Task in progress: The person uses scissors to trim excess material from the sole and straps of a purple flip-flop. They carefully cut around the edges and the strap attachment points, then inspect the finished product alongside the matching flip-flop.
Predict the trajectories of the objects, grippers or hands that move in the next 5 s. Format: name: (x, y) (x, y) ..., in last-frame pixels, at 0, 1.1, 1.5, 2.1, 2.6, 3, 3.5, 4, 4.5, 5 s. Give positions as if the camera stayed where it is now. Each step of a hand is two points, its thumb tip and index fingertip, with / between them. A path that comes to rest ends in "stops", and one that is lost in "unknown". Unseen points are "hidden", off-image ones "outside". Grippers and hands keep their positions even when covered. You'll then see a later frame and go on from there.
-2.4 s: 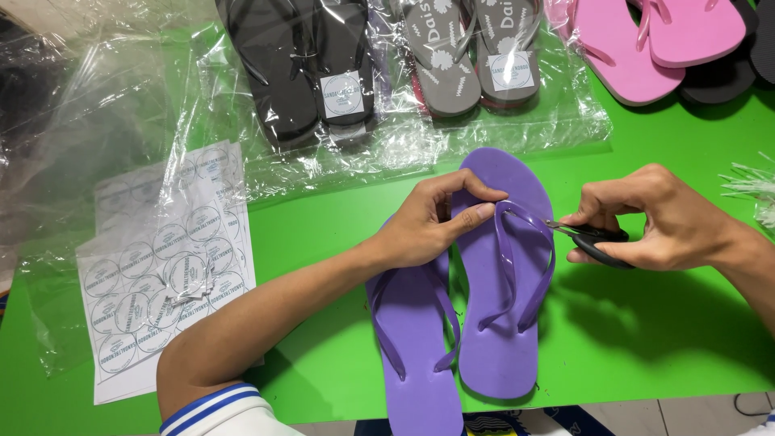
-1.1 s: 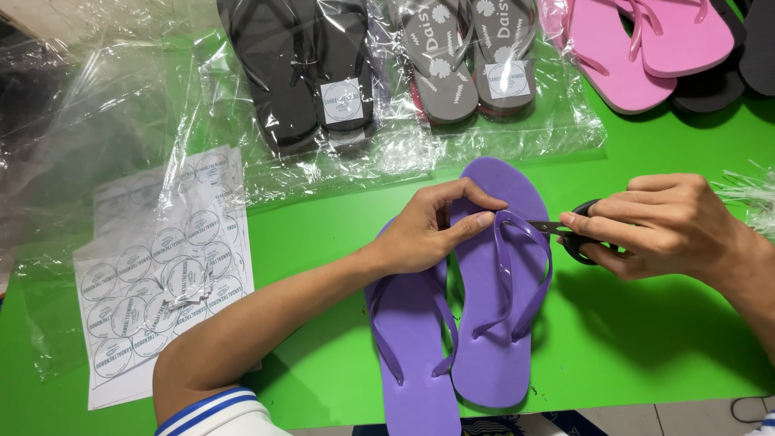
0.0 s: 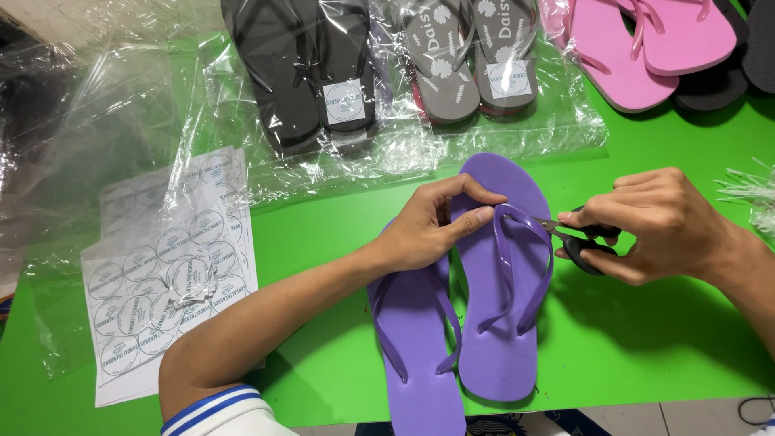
purple flip-flop: (501, 277) (499, 278) (501, 281) (496, 267) (496, 240) (493, 226) (502, 189) (500, 166) (503, 186) (509, 158)
black scissors: (576, 234) (563, 234) (564, 233) (604, 211) (563, 263) (610, 238) (635, 234) (669, 320) stops
left hand: (491, 211)/(501, 206) (492, 218)/(504, 210) (501, 243)/(511, 214) (471, 209)/(492, 193) (470, 185)/(469, 160) (475, 188)/(458, 136) (469, 150)/(458, 126) (477, 108)/(471, 75) (489, 93)/(505, 64) (449, 48)/(465, 29)
right hand: (582, 249)/(572, 222) (583, 246)/(571, 224) (576, 249)/(564, 228) (628, 226)/(612, 189) (589, 253)/(600, 206) (642, 236)/(629, 195) (672, 226)/(644, 193) (667, 193)/(639, 157) (527, 190)/(515, 101) (547, 212)/(526, 197)

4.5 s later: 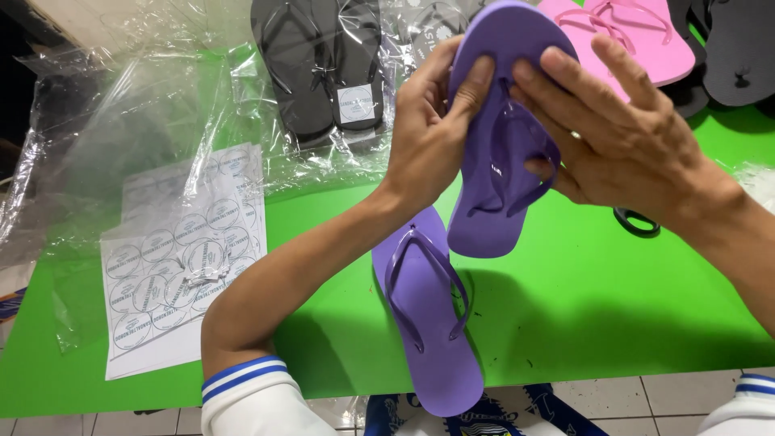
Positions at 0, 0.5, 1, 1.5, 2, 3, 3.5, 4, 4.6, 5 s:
purple flip-flop: (500, 139) (505, 123) (468, 84) (532, 121) (612, 94) (525, 221) (526, 243) stops
purple flip-flop with size sticker: (427, 305) (427, 305) (427, 305) (427, 305) (427, 305) (426, 291) (469, 197) (454, 148) (448, 136) (441, 119)
left hand: (489, 66)/(501, 47) (456, 36)/(469, 24) outside (492, 76)/(442, 16) (535, 221)/(548, 199) (415, 202)/(400, 200) (468, 113)/(459, 93) (447, 50)/(450, 34) (421, 12)/(384, 57) (399, 14)/(396, 58)
right hand: (520, 164)/(509, 86) (537, 182)/(519, 165) (534, 254)/(517, 248) (559, 156)/(558, 144) (644, 87)/(639, 84) (545, 238)/(543, 213) (481, 218)/(479, 186) (477, 260)/(473, 242) (454, 246)/(432, 210) (548, 200)/(530, 209)

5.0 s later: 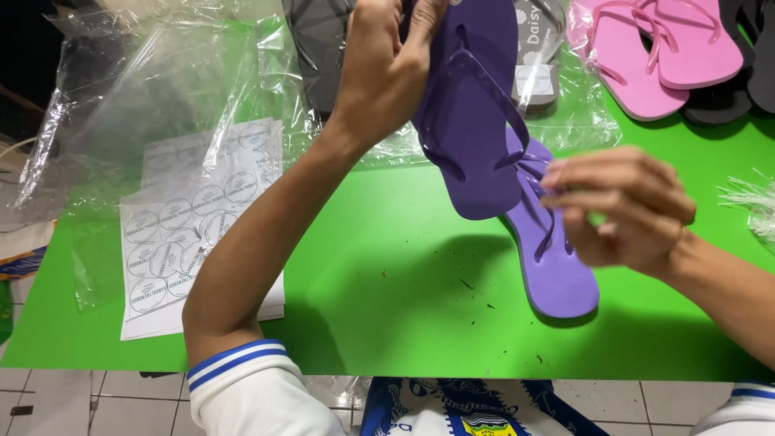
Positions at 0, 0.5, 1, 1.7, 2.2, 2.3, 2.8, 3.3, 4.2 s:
purple flip-flop: (542, 230) (542, 230) (542, 230) (523, 219) (490, 243) (490, 244) (492, 243) (502, 250) (503, 254)
purple flip-flop with size sticker: (475, 103) (504, 147) (501, 139) (411, 247) (430, 266) (429, 268) (429, 263) (431, 257) (432, 264)
left hand: outside/(433, 37) (533, 66)/(523, 24) (499, 68)/(501, 33) (405, 171)/(403, 153) (429, 190)/(418, 171) (419, 180)/(407, 158) (399, 233)/(395, 173) (422, 235)/(430, 209) (491, 247)/(492, 212)
right hand: (576, 196)/(556, 204) (516, 136)/(526, 102) (531, 101)/(517, 70) (527, 173)/(518, 147) (486, 207)/(485, 174) (484, 209)/(485, 172) (484, 221)/(479, 174) (489, 221)/(484, 193) (506, 191)/(501, 181)

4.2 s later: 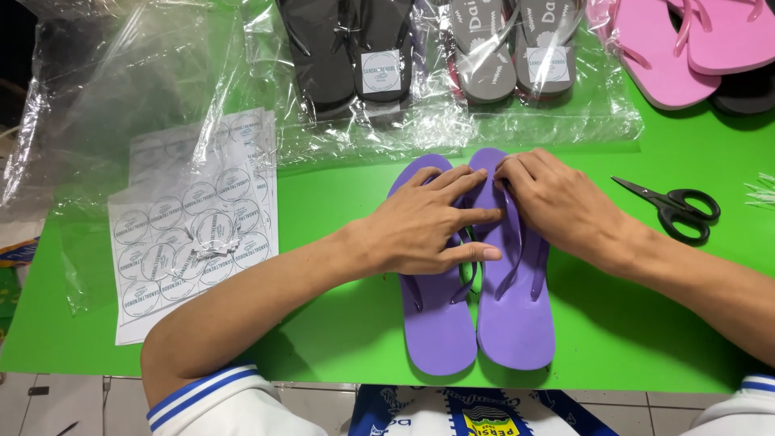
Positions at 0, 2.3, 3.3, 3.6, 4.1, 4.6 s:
bag of white plastic tag fasteners: (763, 191) outside outside outside outside outside
thin white plastic tag fastener: hidden hidden hidden (756, 124) outside outside
left hand: (499, 258)/(501, 215) (445, 217)/(436, 185) (481, 218)/(475, 190) (500, 217)/(490, 192) (498, 213)/(489, 192) (531, 208)/(525, 186)
right hand: (516, 189)/(510, 178) (746, 162)/(757, 162) (759, 153)/(762, 158) outside outside outside

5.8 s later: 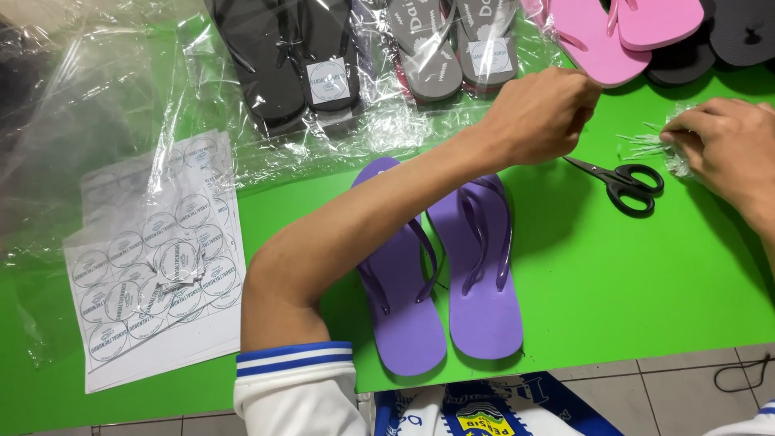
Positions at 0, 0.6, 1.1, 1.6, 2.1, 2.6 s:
bag of white plastic tag fasteners: (684, 143) (698, 133) stops
thin white plastic tag fastener: hidden hidden (452, 177) (435, 201) (424, 220) (468, 234)
left hand: (563, 109)/(568, 128) (481, 159)/(485, 164) (424, 183)/(429, 177) (388, 204)/(393, 199) (379, 236)/(388, 224) (461, 242)/(467, 230)
right hand: (662, 137)/(668, 129) (631, 153)/(617, 118) (516, 199)/(510, 160) (488, 215)/(487, 181) (475, 221)/(470, 209) (481, 248)/(487, 216)

